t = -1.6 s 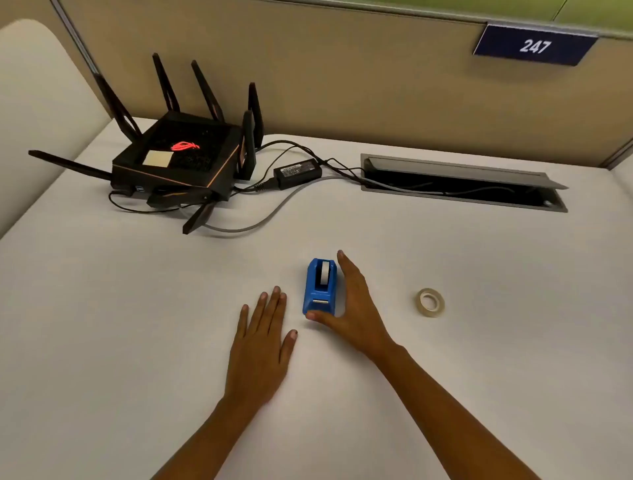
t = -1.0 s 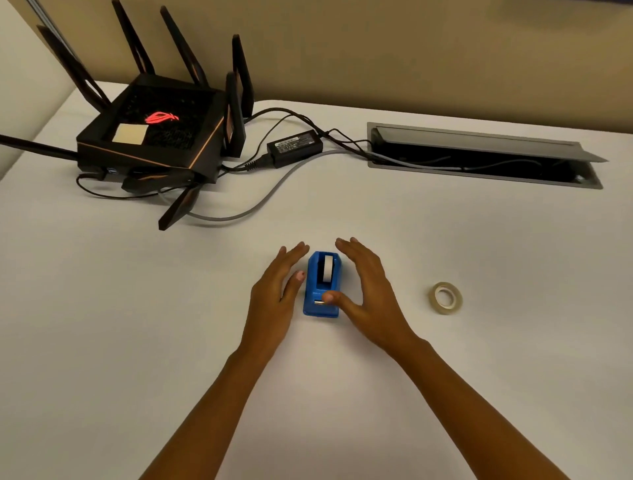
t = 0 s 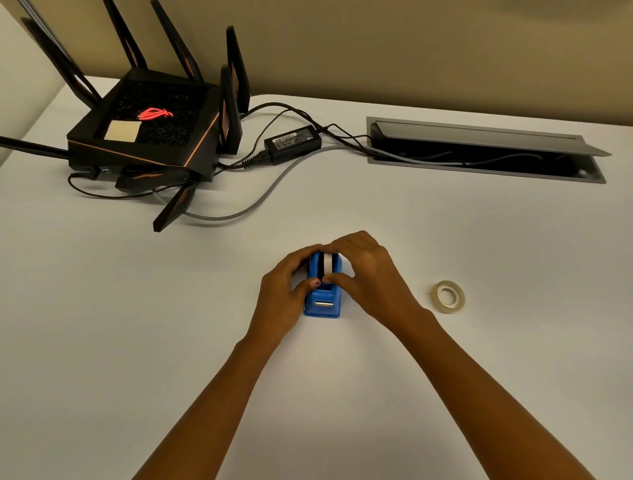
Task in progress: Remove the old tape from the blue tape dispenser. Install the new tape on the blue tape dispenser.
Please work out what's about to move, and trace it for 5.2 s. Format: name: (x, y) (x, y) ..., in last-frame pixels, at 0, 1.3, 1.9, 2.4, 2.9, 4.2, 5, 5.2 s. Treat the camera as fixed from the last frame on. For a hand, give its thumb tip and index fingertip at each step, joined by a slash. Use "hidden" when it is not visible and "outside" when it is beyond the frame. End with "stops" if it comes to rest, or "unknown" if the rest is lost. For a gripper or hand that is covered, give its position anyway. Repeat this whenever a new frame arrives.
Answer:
thin white tape roll: (327, 266) (338, 274) (340, 274) (471, 260) (511, 309) (520, 319) stops
thick beige tape roll: (448, 296) (448, 296) (448, 296) (448, 296) (448, 296) (427, 304) (364, 315) (363, 317)
black tape spool hub: hidden (329, 270) (331, 270) (297, 265) (319, 282) (326, 303) (350, 312) (350, 313)
left hand: (316, 274)/(311, 251) (330, 275)/(328, 257) (321, 271)/(328, 256) (288, 271)/(291, 250) (313, 286)/(317, 267) (321, 306)/(323, 286) (342, 316)/(345, 290) (343, 316)/(348, 293)
right hand: (326, 271)/(329, 248) (336, 288)/(337, 248) (343, 285)/(347, 244) (458, 271)/(480, 243) (501, 318)/(509, 294) (410, 321)/(436, 281) (350, 340)/(367, 289) (350, 344)/(364, 290)

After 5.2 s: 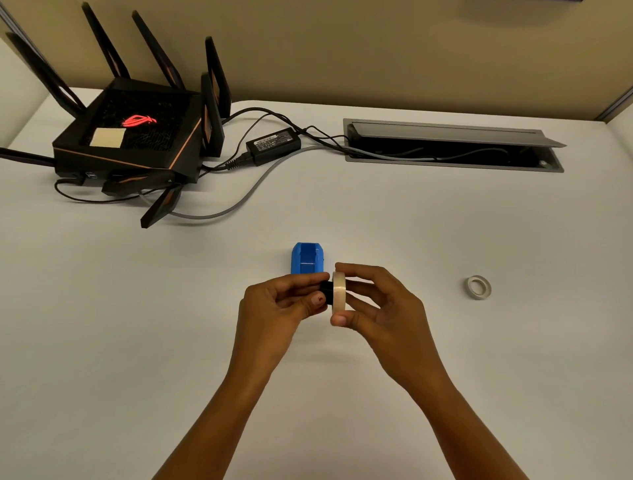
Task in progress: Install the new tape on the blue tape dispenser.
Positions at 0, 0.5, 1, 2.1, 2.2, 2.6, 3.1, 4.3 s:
thick beige tape roll: (339, 294) (342, 291) (339, 290) (334, 288) (336, 286) (331, 280) (332, 276) (339, 275)
black tape spool hub: (327, 292) (335, 289) (331, 288) (341, 289) (343, 287) (339, 282) (341, 278) (330, 273)
left hand: (322, 295)/(325, 273) (332, 295)/(330, 272) (330, 296)/(327, 273) (329, 289)/(325, 272) (328, 289)/(324, 271) (327, 289)/(320, 264) (330, 284)/(320, 259) (329, 276)/(326, 252)
right hand: (328, 319)/(339, 270) (332, 317)/(342, 268) (330, 314)/(339, 267) (325, 312)/(335, 268) (326, 310)/(336, 265) (326, 305)/(340, 273) (329, 298)/(339, 266) (333, 296)/(348, 261)

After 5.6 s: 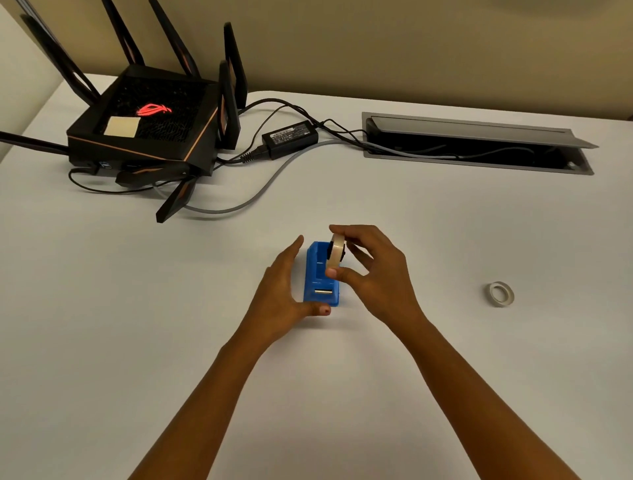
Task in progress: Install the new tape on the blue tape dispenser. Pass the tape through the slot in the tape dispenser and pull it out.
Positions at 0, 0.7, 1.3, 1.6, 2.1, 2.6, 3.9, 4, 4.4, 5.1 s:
thick beige tape roll: (336, 252) (326, 255) stops
left hand: (335, 303)/(304, 237) (332, 295)/(307, 243) (330, 294)/(306, 246) (333, 298)/(310, 246) (331, 297)/(309, 246) (330, 297)/(308, 246) (312, 252)/(317, 236) (319, 261)/(319, 237) (325, 271)/(318, 239) (328, 276)/(322, 234)
right hand: (327, 268)/(336, 232) (323, 269)/(323, 237) (324, 265)/(323, 238) (321, 276)/(322, 243) (321, 269)/(324, 238) (324, 268)/(328, 240) (331, 286)/(332, 264) (331, 282)/(333, 261) (324, 254)/(333, 255) (330, 259)/(333, 252)

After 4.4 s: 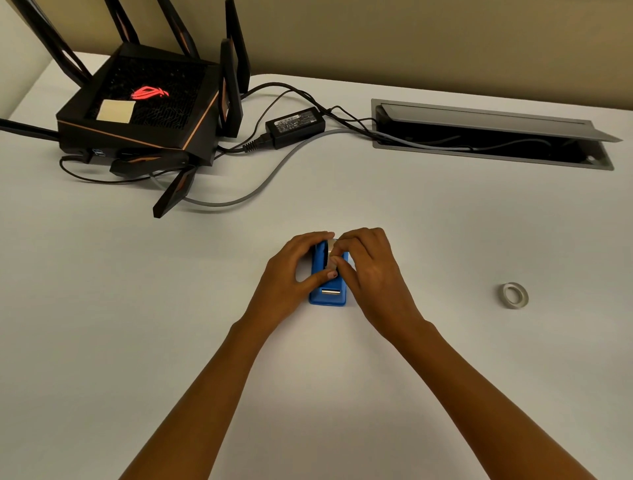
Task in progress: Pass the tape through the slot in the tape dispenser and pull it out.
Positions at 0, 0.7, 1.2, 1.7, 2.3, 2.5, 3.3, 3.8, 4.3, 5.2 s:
thick beige tape roll: (332, 255) (331, 258) (333, 252) (334, 245) (329, 234) (333, 234) (337, 245) (337, 250) (338, 252) (336, 255)
black tape spool hub: hidden hidden (328, 254) (330, 246) (330, 239) (333, 238) (330, 245) (330, 250) (330, 254) (328, 256)
left hand: (333, 270)/(325, 236) (336, 275)/(330, 231) (338, 263)/(332, 230) (343, 257)/(334, 223) (326, 236)/(327, 219) (325, 233)/(328, 220) (330, 264)/(327, 228) (336, 270)/(326, 232) (334, 270)/(324, 232) (338, 271)/(331, 236)
right hand: (332, 253)/(341, 253) (339, 258)/(342, 251) (345, 239)/(346, 219) (348, 231)/(349, 216) (366, 221)/(374, 196) (355, 241)/(359, 217) (329, 254)/(344, 241) (334, 257)/(339, 231) (335, 259)/(334, 233) (338, 268)/(340, 249)

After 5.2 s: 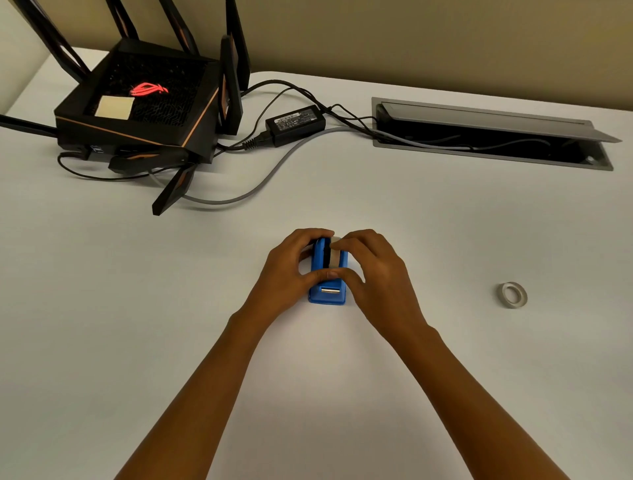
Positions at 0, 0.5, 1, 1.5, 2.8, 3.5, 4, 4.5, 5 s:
left hand: (337, 270)/(330, 235) (339, 270)/(332, 231) (336, 268)/(334, 237) (333, 268)/(335, 236) (317, 265)/(333, 231) (338, 251)/(337, 234) (337, 244)/(336, 235) stops
right hand: (338, 267)/(340, 248) (340, 263)/(345, 254) (342, 269)/(344, 268) (337, 280)/(342, 273) (333, 336)/(338, 322) (330, 336)/(335, 318) (334, 311)/(339, 308) (333, 306)/(349, 299) (332, 303)/(349, 297)

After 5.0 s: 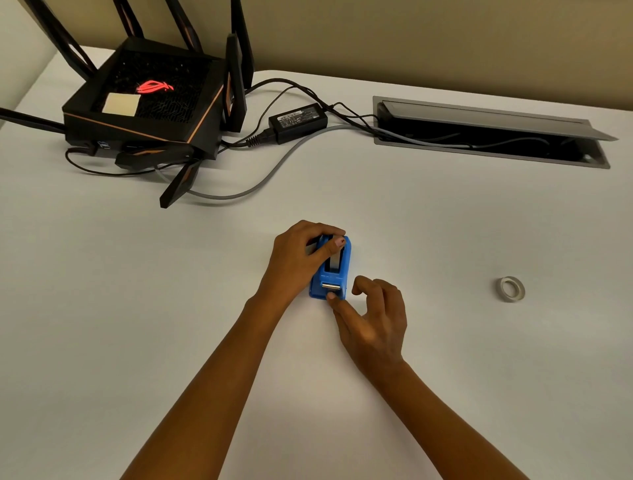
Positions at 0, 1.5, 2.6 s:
right hand: (334, 296)/(350, 290) (324, 294)/(361, 227) (328, 296)/(356, 237)

